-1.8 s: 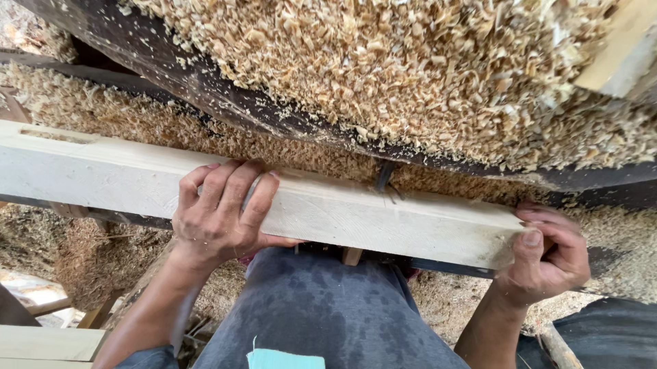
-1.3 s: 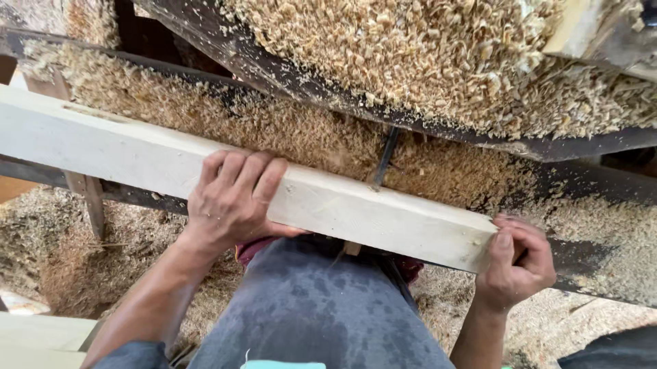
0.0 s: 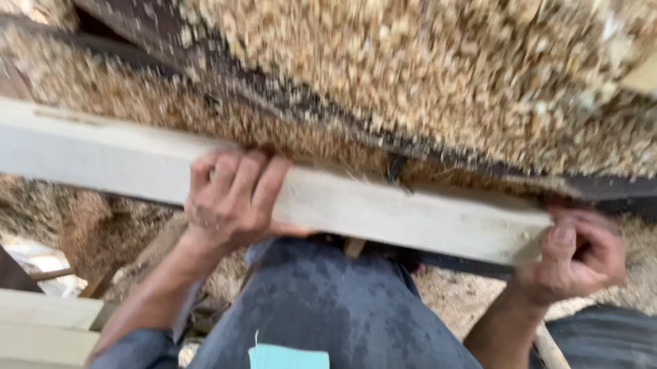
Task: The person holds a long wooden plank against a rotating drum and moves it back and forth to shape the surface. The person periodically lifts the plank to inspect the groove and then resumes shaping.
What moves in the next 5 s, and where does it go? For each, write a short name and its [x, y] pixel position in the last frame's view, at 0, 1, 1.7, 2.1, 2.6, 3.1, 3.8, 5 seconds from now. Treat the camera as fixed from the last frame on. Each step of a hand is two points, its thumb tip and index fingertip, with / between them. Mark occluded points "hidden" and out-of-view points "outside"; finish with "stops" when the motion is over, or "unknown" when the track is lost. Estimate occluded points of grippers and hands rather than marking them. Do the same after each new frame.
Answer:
long pale wooden plank with slots: [298, 197] [295, 203] [296, 213] [299, 209] [306, 203] [309, 220] [310, 210] [316, 217]
left hand: [319, 223]/[277, 158] [311, 235]/[283, 161] [310, 249]/[280, 168] [313, 246]/[284, 169] [319, 235]/[289, 161] [320, 255]/[294, 174] [324, 239]/[296, 163] [327, 247]/[299, 171]
right hand: [565, 224]/[564, 225] [549, 237]/[548, 237] [553, 236]/[548, 234] [549, 241]/[548, 240] [570, 232]/[567, 233] [561, 248]/[559, 247] [569, 242]/[564, 240] [567, 252]/[566, 252]

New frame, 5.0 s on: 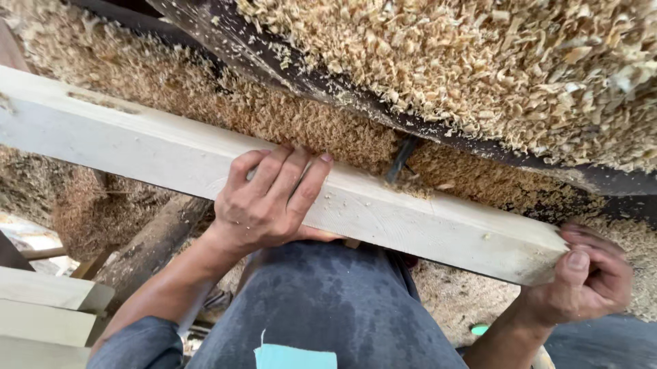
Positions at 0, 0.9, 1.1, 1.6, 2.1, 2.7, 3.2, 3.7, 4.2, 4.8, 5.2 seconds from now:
long pale wooden plank with slots: [328, 203] [328, 211] [331, 204] [337, 203] [342, 208] [339, 205] [343, 205] [345, 184] [348, 209] [357, 201] [347, 215]
left hand: [342, 234]/[318, 153] [351, 243]/[318, 158] [343, 239]/[322, 165] [350, 230]/[329, 155] [356, 232]/[327, 155] [355, 237]/[333, 159] [352, 238]/[339, 154] [378, 236]/[345, 142] [358, 246]/[339, 162] [365, 234]/[349, 147] [332, 257]/[302, 158]
right hand: [577, 255]/[575, 255] [584, 251]/[580, 249] [577, 266]/[573, 262] [587, 260]/[583, 257] [604, 248]/[597, 243] [578, 265]/[573, 260] [594, 264]/[593, 259] [618, 248]/[620, 252] [593, 265]/[592, 260] [616, 258]/[605, 255] [596, 262]/[591, 258]

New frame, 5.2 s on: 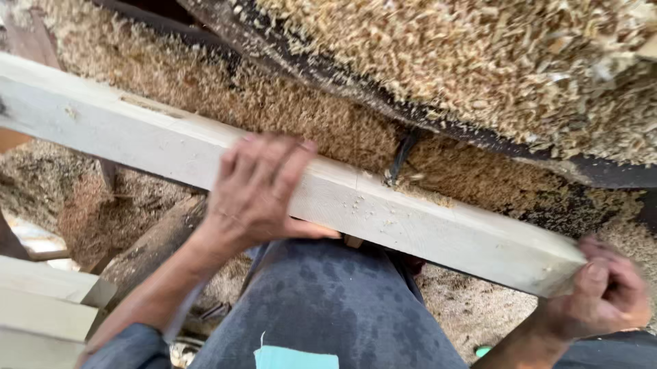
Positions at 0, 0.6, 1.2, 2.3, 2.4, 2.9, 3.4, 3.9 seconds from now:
left hand: [338, 238]/[313, 139] [335, 227]/[299, 141] [341, 222]/[301, 136] [342, 227]/[310, 143] [344, 224]/[310, 143] [346, 228]/[310, 140] [348, 232]/[310, 147] [347, 234]/[310, 148]
right hand: [604, 257]/[599, 255] [606, 270]/[596, 259] [629, 258]/[615, 258] [622, 274]/[609, 264] [627, 277]/[612, 264] [620, 270]/[611, 262] [617, 274]/[605, 265] [621, 273]/[612, 260]

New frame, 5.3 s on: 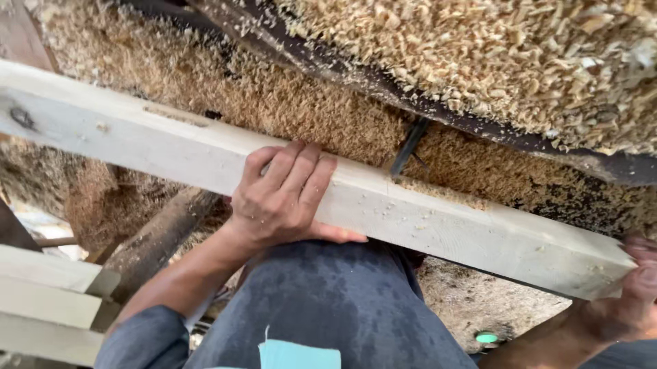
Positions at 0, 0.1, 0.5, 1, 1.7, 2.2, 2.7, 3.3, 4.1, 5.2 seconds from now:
long pale wooden plank with slots: [375, 205] [373, 207] [377, 205] [377, 200] [362, 191] [351, 181] [332, 186] [312, 176] [300, 181] [289, 174]
left hand: [360, 242]/[320, 159] [362, 240]/[321, 157] [363, 236]/[324, 153] [362, 227]/[324, 145] [351, 230]/[309, 147] [335, 226]/[296, 151] [325, 213]/[283, 138] [313, 208]/[267, 136] [295, 197]/[248, 132] [285, 204]/[240, 132]
right hand: [644, 276]/[631, 264] [640, 276]/[628, 260] [644, 276]/[633, 253] [644, 276]/[635, 263] [632, 277]/[627, 270] [619, 270]/[614, 271] [621, 238]/[612, 245] [596, 235]/[592, 238] [583, 237]/[579, 238] [573, 235]/[574, 239]

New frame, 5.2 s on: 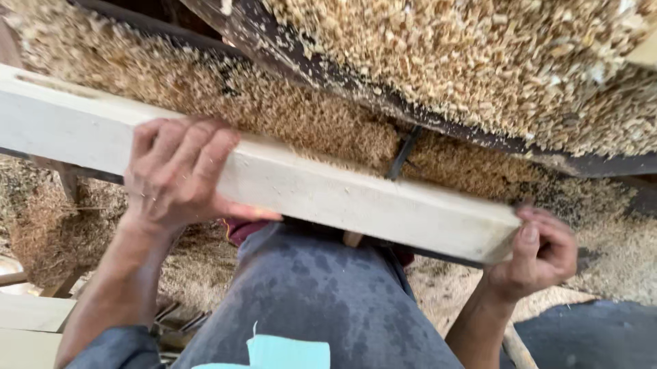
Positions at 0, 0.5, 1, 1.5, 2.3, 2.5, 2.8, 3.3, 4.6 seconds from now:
long pale wooden plank with slots: [275, 182] [316, 184] [363, 195] [328, 196] [329, 200] [347, 199] [369, 198] [308, 188] [275, 163]
left hand: [273, 211]/[226, 143] [319, 219]/[271, 138] [367, 226]/[344, 149] [332, 224]/[321, 156] [319, 218]/[296, 157] [339, 220]/[316, 153] [363, 221]/[348, 152] [303, 213]/[281, 141] [306, 205]/[274, 152]
right hand: [537, 222]/[538, 226] [577, 231]/[572, 234] [619, 244]/[604, 236] [597, 224]/[582, 228] [567, 247]/[556, 244] [591, 246]/[577, 242] [613, 250]/[599, 244] [575, 233]/[567, 238] [544, 267]/[549, 251]

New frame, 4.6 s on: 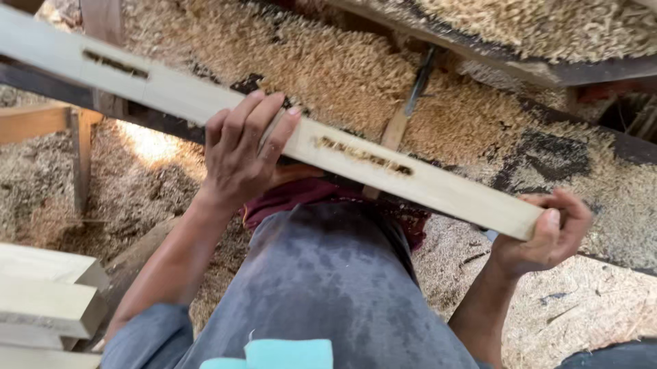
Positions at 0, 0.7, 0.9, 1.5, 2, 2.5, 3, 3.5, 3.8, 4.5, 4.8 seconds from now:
left hand: [322, 170]/[293, 114] [286, 121]/[285, 112] [278, 117]/[282, 113] [278, 114]/[280, 110] [285, 117]/[280, 105] [283, 112]/[278, 100] [287, 127]/[274, 117] [281, 119]/[282, 111] [290, 120]/[280, 106] [298, 112]/[283, 105] [296, 121]/[283, 113]
right hand: [554, 219]/[556, 203] [548, 206]/[530, 199] [551, 199]/[532, 192] [563, 185]/[537, 175] [541, 186]/[528, 172] [560, 177]/[543, 165] [562, 182]/[548, 178] [554, 191]/[535, 182] [543, 189]/[538, 174] [561, 175]/[548, 168] [552, 191]/[535, 184]

